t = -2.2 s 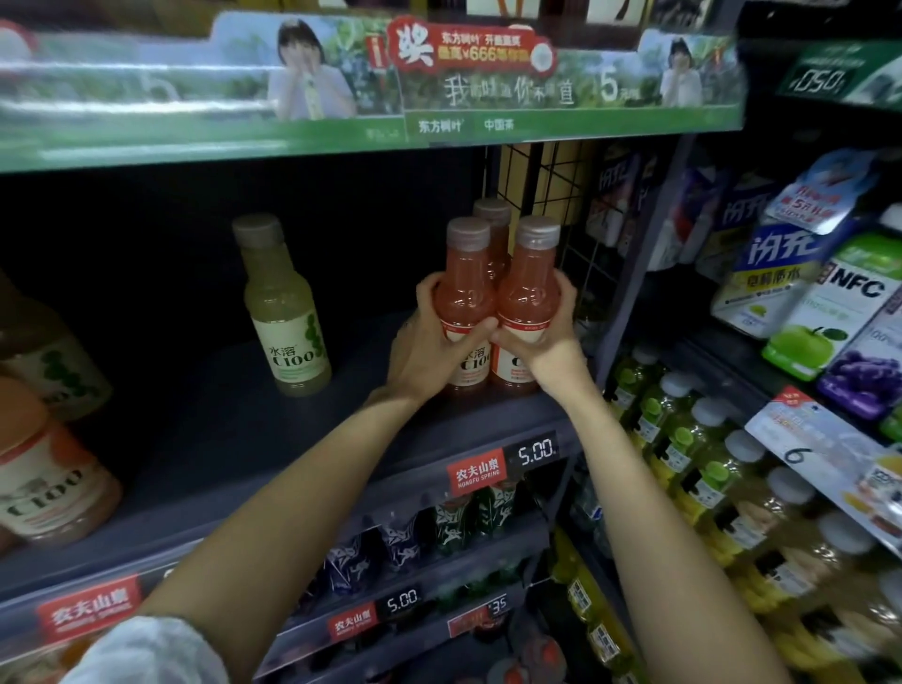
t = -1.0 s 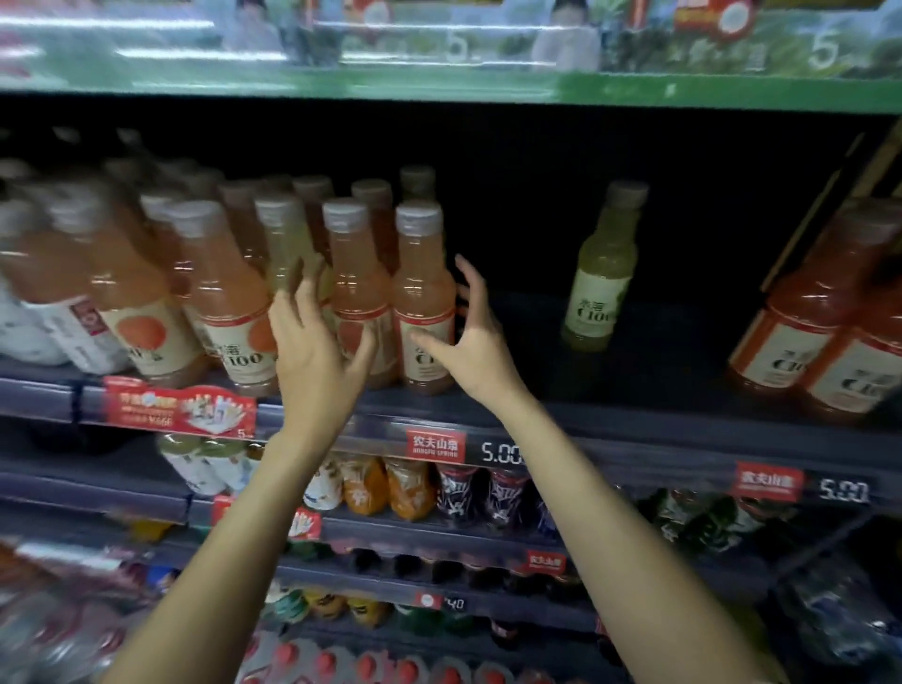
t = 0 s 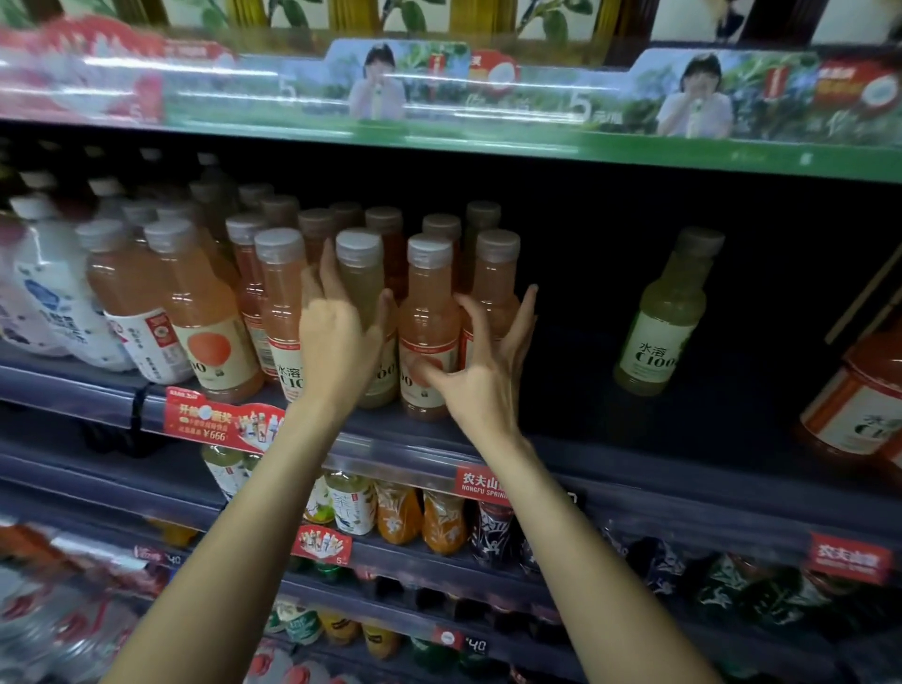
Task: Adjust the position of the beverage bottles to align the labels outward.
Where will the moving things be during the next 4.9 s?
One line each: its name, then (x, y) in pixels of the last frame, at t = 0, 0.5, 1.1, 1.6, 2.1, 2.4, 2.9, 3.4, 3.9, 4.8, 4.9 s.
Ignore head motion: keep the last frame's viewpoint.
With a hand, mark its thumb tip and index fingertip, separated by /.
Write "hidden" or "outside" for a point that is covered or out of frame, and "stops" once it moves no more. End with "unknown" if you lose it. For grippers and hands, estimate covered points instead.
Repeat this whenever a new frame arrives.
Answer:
pale yellow-green C100 bottle: (369, 317) (366, 345) (399, 361) (581, 345) (656, 347) (656, 346) (655, 346) (661, 346) (665, 337) (676, 333) (676, 333)
green C100 drink bottle: (481, 219) (481, 219) (481, 219) (481, 219) (481, 219) (495, 259) (522, 281) (569, 300) (625, 294) (626, 301) (626, 301)
orange C100 drink bottle: (490, 303) (483, 298) (436, 300) (430, 323) stops
orange C100 drink bottle: (428, 327) (426, 321) (349, 287) (363, 316) stops
left hand: (386, 287)/(322, 238) (378, 292)/(345, 257) (417, 308)/(389, 273) (618, 307)/(575, 266) (533, 308)/(511, 258) (528, 317)/(504, 287) (534, 332)/(505, 274) (600, 347)/(540, 283) (679, 377)/(600, 269) (472, 356)/(472, 341) (397, 346)/(390, 323)
right hand: (404, 358)/(455, 297) (412, 358)/(455, 286) (440, 359)/(446, 307) (557, 388)/(609, 313) (627, 385)/(689, 326) (628, 383)/(689, 326) (626, 382)/(691, 323) (649, 357)/(726, 303) (678, 335)/(704, 293) (580, 400)/(572, 375) (525, 396)/(519, 367)

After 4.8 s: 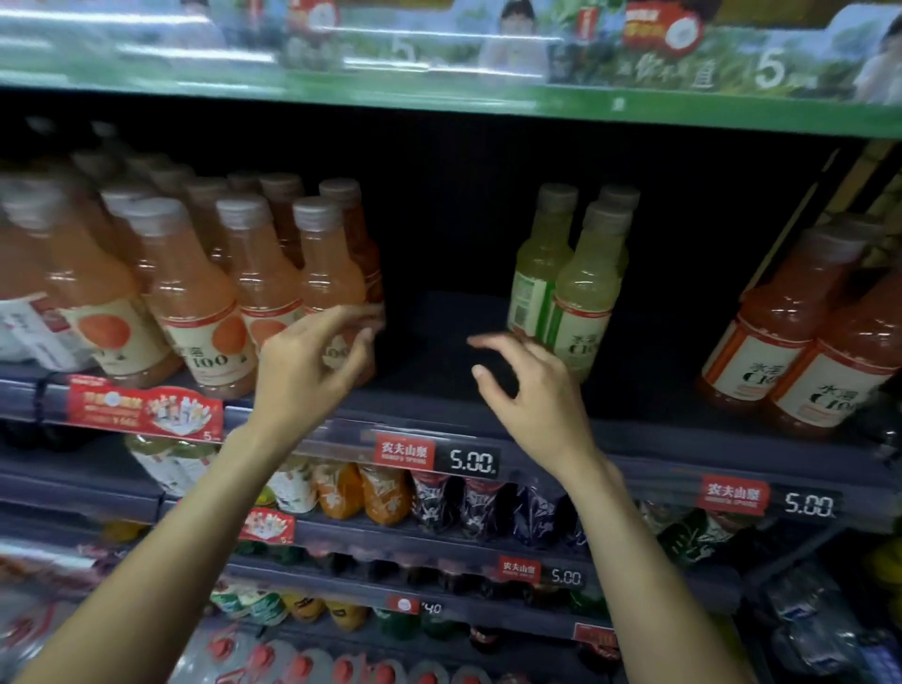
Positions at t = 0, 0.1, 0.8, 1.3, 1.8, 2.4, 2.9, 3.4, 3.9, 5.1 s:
orange C100 drink bottle: (334, 289) (334, 289) (324, 309) (273, 316) (283, 316) (335, 307) (335, 307) (335, 307) (335, 307) (381, 279)
orange C100 drink bottle: (194, 300) (194, 300) (176, 291) (150, 280) (150, 280) (150, 280) hidden hidden hidden (230, 303)
red C100 drink bottle: (357, 243) (357, 243) (357, 243) (357, 243) (349, 262) (452, 305) (768, 348) (803, 351) (784, 311) (784, 311)
left hand: (366, 324)/(371, 310) (292, 318)/(286, 295) (201, 287)/(145, 239) (266, 280)/(235, 253) (272, 275)/(232, 244) (329, 266)/(271, 222) (707, 411)/(712, 318) (755, 396)/(745, 329) (682, 374)/(687, 346) (272, 333)/(243, 293)
right hand: (479, 362)/(473, 339) (427, 362)/(422, 334) (293, 347)/(349, 292) (285, 331)/(312, 291) (335, 297)/(382, 243) (434, 340)/(488, 279) (713, 382)/(808, 346) (755, 377)/(845, 352) (758, 389)/(771, 371) (350, 298)/(402, 265)

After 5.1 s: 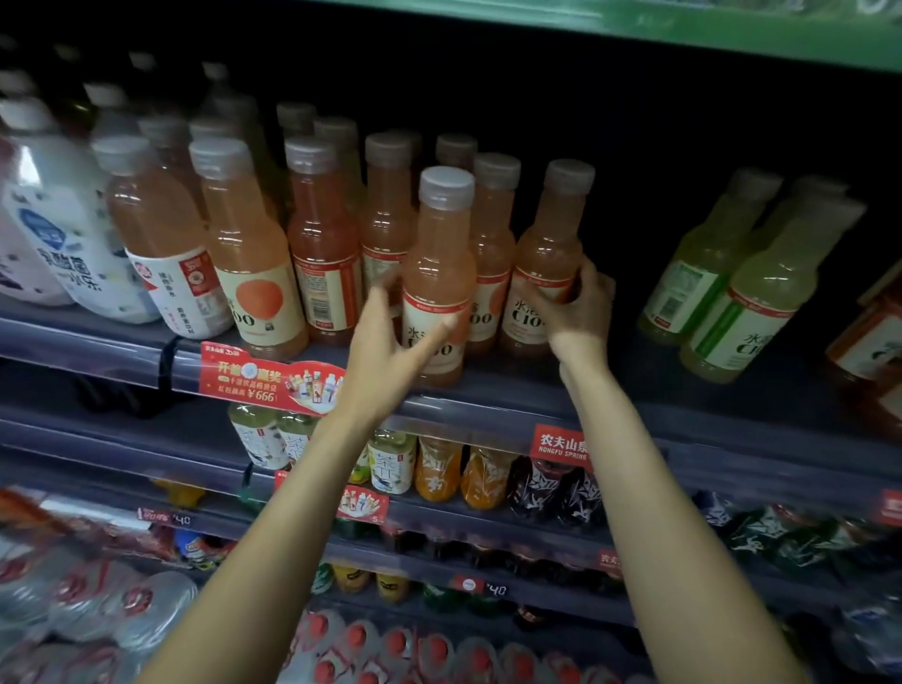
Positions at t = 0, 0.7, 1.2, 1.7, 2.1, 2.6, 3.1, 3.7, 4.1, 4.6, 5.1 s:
orange C100 drink bottle: (545, 261) (582, 220) stops
orange C100 drink bottle: (438, 279) (524, 265) (530, 253) stops
red C100 drink bottle: (455, 152) (455, 152) (444, 199) (441, 227) (432, 264) (429, 266) (428, 267) outside outside outside outside
red C100 drink bottle: (324, 244) (324, 244) (324, 244) (324, 244) (324, 244) (345, 234) (365, 264) (750, 347) (892, 319) (855, 311) (885, 310)
left hand: (458, 314)/(410, 266) (538, 304)/(506, 244) (398, 292)/(409, 249) (396, 292)/(407, 246) (375, 273)/(344, 220) (355, 276)/(296, 174) (396, 285)/(341, 219) (831, 384)/(778, 282) outside outside/(849, 259) outside
right hand: (512, 279)/(562, 247) (563, 276)/(577, 257) (441, 239)/(436, 185) (433, 232)/(428, 192) (434, 247)/(442, 228) (403, 290)/(491, 203) (398, 297)/(468, 246) (870, 410)/outside outside outside outside

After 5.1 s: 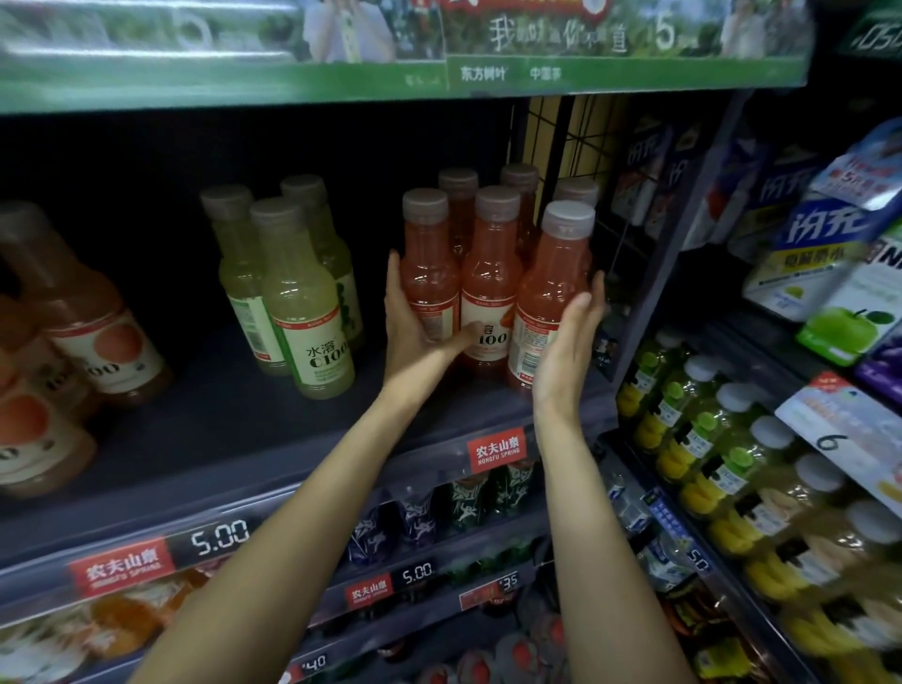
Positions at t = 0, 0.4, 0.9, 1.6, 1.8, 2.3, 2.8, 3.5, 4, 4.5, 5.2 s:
orange C100 drink bottle: (28, 416) (28, 416) (28, 416) outside outside outside outside stops
red C100 drink bottle: (550, 296) (554, 293) (578, 306) stops
red C100 drink bottle: (430, 279) (441, 277) (460, 287) stops
left hand: (491, 322)/(397, 244) (483, 319)/(397, 254) (178, 466)/(196, 415) outside outside outside outside outside outside outside outside
right hand: (584, 286)/(601, 270) (534, 319)/(599, 295) (250, 449)/(245, 405) outside outside outside/(43, 332) outside outside outside outside outside

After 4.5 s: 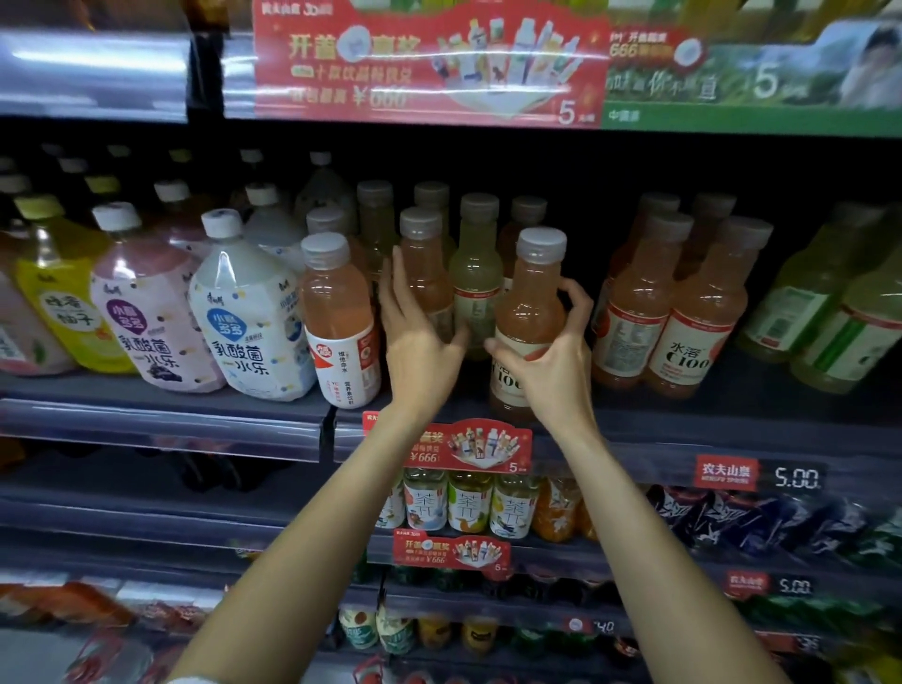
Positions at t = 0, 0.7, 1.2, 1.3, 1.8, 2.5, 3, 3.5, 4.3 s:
orange C100 drink bottle: (527, 324) (712, 335) (724, 340) (705, 339) stops
orange C100 drink bottle: (426, 282) (555, 317) (583, 308) (572, 300) (592, 280) stops
pale yellow-green C100 bottle: (476, 275) (476, 275) (476, 275) (476, 275) (476, 275) (476, 275) (476, 275) (476, 284) (545, 315)
green C100 drink bottle: (434, 205) (434, 205) (434, 205) (434, 205) (434, 205) (434, 205) (434, 205) (434, 205) (460, 268)
left hand: (464, 323)/(399, 254) (582, 357)/(528, 265) (604, 336)/(565, 257) (598, 325)/(555, 249) (611, 322)/(565, 249) (587, 330)/(565, 266) (358, 333)/(302, 305) (400, 324)/(373, 280) (477, 298)/(440, 229)
right hand: (487, 344)/(553, 280) (672, 340)/(777, 317) (690, 353)/(773, 302) (672, 352)/(755, 306) (697, 356)/(741, 320) (704, 363)/(752, 326) (489, 326)/(504, 304) (449, 287)/(499, 257) (506, 323)/(564, 268)

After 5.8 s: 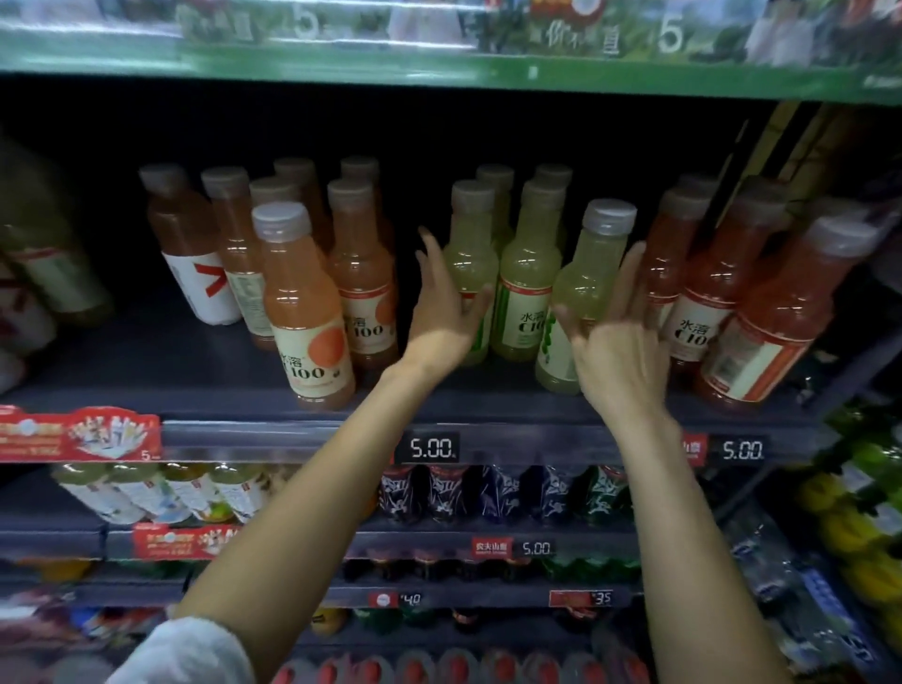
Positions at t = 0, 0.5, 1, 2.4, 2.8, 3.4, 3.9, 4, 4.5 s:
pale yellow-green C100 bottle: (45, 247) (45, 247) (45, 247) (58, 286) (163, 312) (494, 308) (496, 306) (497, 308) (437, 305)
left hand: (490, 283)/(422, 224) (467, 318)/(443, 258) (31, 335)/(30, 298) outside (137, 411)/(149, 308) (490, 370)/(454, 313) (471, 366)/(461, 310) (477, 361)/(466, 305) (286, 371)/(312, 364)
right hand: (550, 302)/(641, 239) (543, 354)/(587, 300) (185, 367)/(153, 353) (6, 318)/(71, 245) (87, 342)/(197, 273) (449, 346)/(530, 295) (483, 349)/(533, 315) (493, 347)/(540, 317) (354, 342)/(349, 320)

